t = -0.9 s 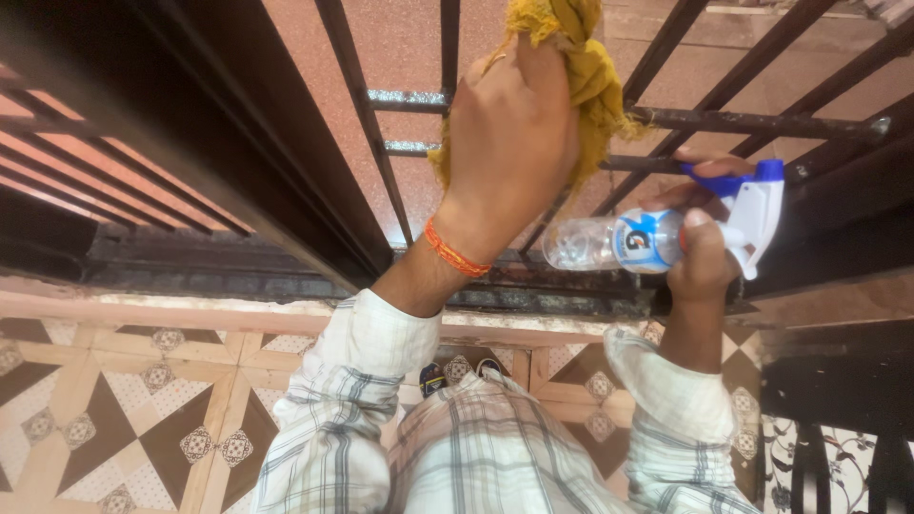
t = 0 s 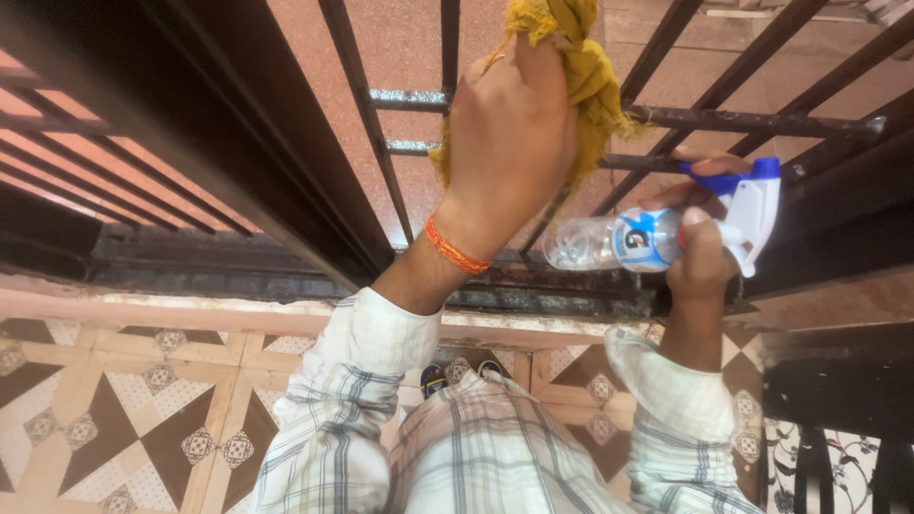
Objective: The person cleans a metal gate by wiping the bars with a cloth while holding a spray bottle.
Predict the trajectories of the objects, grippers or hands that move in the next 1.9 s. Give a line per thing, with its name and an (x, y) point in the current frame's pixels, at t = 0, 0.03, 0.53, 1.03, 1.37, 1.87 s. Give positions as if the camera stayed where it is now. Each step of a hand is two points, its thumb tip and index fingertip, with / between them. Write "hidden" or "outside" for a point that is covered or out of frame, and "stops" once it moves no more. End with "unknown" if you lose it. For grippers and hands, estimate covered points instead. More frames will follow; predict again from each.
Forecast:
yellow cloth: (580, 83) (580, 83) (630, 85) (598, 85) (314, 117) (514, 112)
left hand: (565, 92)/(541, 58) (566, 92)/(541, 57) (599, 29)/(589, 30) (566, 75)/(563, 22) (442, 126)/(405, 101) outside/(495, 26)

